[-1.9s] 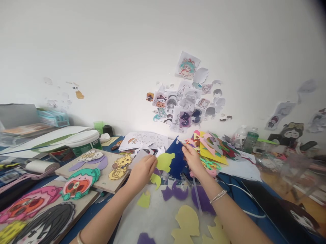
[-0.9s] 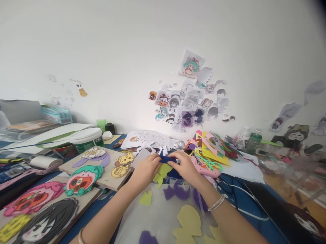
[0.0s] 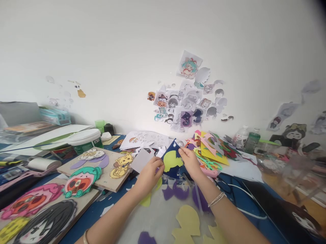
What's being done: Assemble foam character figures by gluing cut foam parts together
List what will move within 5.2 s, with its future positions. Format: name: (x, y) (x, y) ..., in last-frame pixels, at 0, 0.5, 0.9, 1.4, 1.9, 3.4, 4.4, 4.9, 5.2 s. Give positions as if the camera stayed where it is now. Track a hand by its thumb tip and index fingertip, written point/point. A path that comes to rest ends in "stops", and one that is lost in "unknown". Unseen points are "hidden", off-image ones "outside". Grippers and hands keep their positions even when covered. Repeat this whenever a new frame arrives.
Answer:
lime green foam hair piece: (172, 161) (171, 160) (167, 162) (170, 155) (165, 156) (166, 165) (164, 168) (168, 165) (163, 153)
dark blue foam sheet: (174, 163) (175, 163) (172, 160) (173, 162) (173, 161) (170, 155) (166, 159) (172, 152) (172, 155)
left hand: (165, 165)/(164, 172) (163, 163)/(163, 171) (158, 160)/(159, 168) (165, 164)/(165, 167) (164, 160)/(164, 164) (160, 163)/(159, 167) (164, 164)/(163, 170) (162, 163)/(160, 169) (155, 160)/(157, 162)
right hand: (179, 149)/(176, 152) (180, 148)/(176, 149) (174, 155)/(172, 153) (179, 149)/(178, 149) (176, 150)/(177, 156) (171, 158)/(169, 153) (166, 162)/(166, 158) (174, 152)/(172, 156) (178, 148)/(176, 149)

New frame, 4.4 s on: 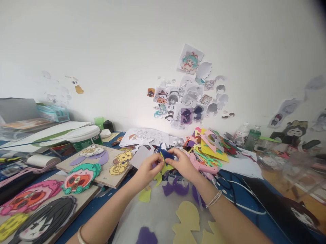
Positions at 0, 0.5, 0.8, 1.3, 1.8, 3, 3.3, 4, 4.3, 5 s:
lime green foam hair piece: (164, 165) (168, 162) (163, 150) (163, 172) (156, 157) (162, 155) (162, 154) (161, 151) (165, 154) (172, 155)
dark blue foam sheet: (166, 155) (171, 148) (172, 152) (169, 154) (168, 160) (172, 158) (173, 163) (176, 146) stops
left hand: (164, 161)/(162, 167) (162, 160)/(159, 166) (155, 156)/(156, 158) (150, 163)/(154, 168) (150, 154)/(151, 155) (158, 159)/(160, 163) (156, 157)/(156, 162) (156, 156)/(155, 162) (158, 158)/(158, 164) (165, 161)/(166, 166)
right hand: (166, 159)/(166, 154) (174, 148)/(172, 152) (178, 145)/(176, 146) (173, 149)/(170, 148) (165, 161)/(162, 157) (169, 153)/(166, 147) (171, 151)/(170, 147) (180, 147)/(176, 147) (177, 149)/(174, 152) (181, 149)/(182, 150)

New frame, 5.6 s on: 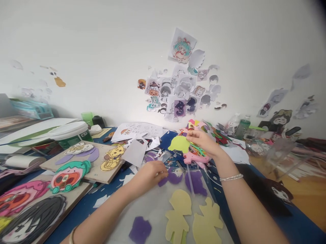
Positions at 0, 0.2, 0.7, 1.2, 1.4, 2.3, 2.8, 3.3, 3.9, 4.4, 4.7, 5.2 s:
lime green foam hair piece: (179, 144) (183, 142) (182, 144) (172, 149) (167, 150) (158, 146) (155, 146) (156, 147) (155, 151) stops
pale yellow foam body figure: (178, 216) (178, 216) (180, 213) (168, 162) (165, 163) (153, 163) (151, 163) (152, 164) (154, 167) (156, 166) (156, 164) (156, 163)
left hand: (169, 173)/(168, 180) (178, 204)/(181, 188) (176, 201)/(178, 191) (165, 159)/(163, 161) (164, 156)/(162, 159) (154, 149)/(151, 148) (154, 148)/(150, 144) (154, 148)/(153, 144) (154, 149)/(155, 146) (155, 150)/(156, 146) (155, 149)/(156, 146) (156, 150)/(156, 144)
right hand: (186, 137)/(188, 140) (188, 136)/(190, 138) (187, 137)/(189, 140) (177, 142)/(178, 143) (171, 145)/(172, 147) (165, 150)/(165, 145) (164, 157)/(159, 144) (163, 157)/(159, 147) (165, 162)/(160, 148) (167, 162)/(161, 147) stops

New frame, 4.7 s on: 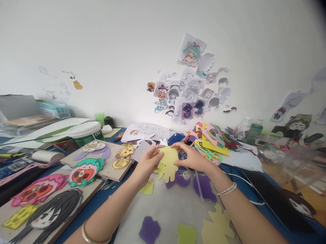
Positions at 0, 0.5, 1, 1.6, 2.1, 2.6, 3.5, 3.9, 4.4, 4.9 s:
lime green foam hair piece: (165, 153) (165, 153) (165, 153) (169, 153) (190, 200) (183, 199) stops
pale yellow foam body figure: (169, 165) (168, 164) (168, 165) (171, 168) (185, 225) (184, 210) stops
pink hot glue gun: (214, 162) (214, 162) (214, 162) (214, 162) (214, 162) (202, 161) (215, 143) (214, 145) (212, 146) (212, 147)
left hand: (165, 150)/(165, 147) (166, 151)/(165, 145) (167, 152)/(166, 146) (168, 155)/(167, 149) (184, 206)/(190, 199) (174, 199)/(183, 193) (165, 165)/(167, 170) stops
right hand: (176, 163)/(170, 149) (175, 163)/(171, 147) (176, 163)/(171, 148) (179, 154)/(176, 146) (187, 145)/(185, 142) (196, 151)/(195, 151) (212, 140)/(210, 144) (218, 137)/(214, 152) (217, 138)/(211, 151) (216, 139)/(208, 149)

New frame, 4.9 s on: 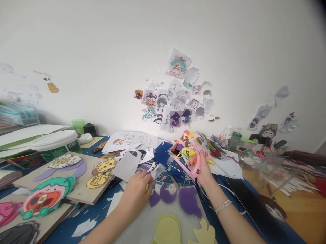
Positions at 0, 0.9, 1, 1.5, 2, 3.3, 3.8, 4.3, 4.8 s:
pink hot glue gun: (198, 157) (196, 158) (195, 158) (193, 159) (194, 159) (180, 169) (172, 177) (171, 179) (173, 174)
white paper piece: (126, 165) (126, 165) (126, 165) (126, 165) (127, 162) (137, 164) (151, 175) stops
left hand: (150, 181)/(152, 187) (150, 182)/(152, 188) (151, 182)/(152, 188) (139, 169)/(137, 178) (136, 173)/(140, 175) (130, 161)/(132, 158) (146, 169)/(149, 163) (144, 169)/(147, 163) (143, 169)/(147, 163)
right hand: (201, 149)/(194, 160) (201, 150)/(193, 160) (199, 151)/(191, 159) (197, 151)/(190, 160) (197, 150)/(190, 158) (173, 171)/(178, 175) (165, 180)/(173, 181) (164, 182)/(172, 183) (168, 175)/(178, 182)

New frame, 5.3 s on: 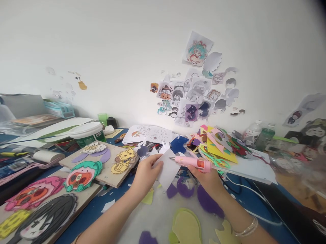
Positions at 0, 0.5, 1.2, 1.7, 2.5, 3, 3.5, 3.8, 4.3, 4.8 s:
pink hot glue gun: (195, 163) (194, 163) (197, 161) (197, 162) (196, 162) (199, 160) (197, 161) (193, 166) (186, 175) (199, 159)
white paper piece: (169, 169) (169, 170) (169, 170) (169, 170) (169, 170) (168, 168) (168, 168) (167, 168) (165, 162) (163, 162)
left hand: (162, 161)/(166, 157) (163, 161)/(167, 157) (161, 161)/(166, 157) (162, 161)/(166, 156) (161, 161)/(166, 157) (160, 161)/(164, 156) (160, 160)/(165, 156) (160, 160)/(165, 156) (158, 159)/(163, 155) (159, 156)/(159, 152)

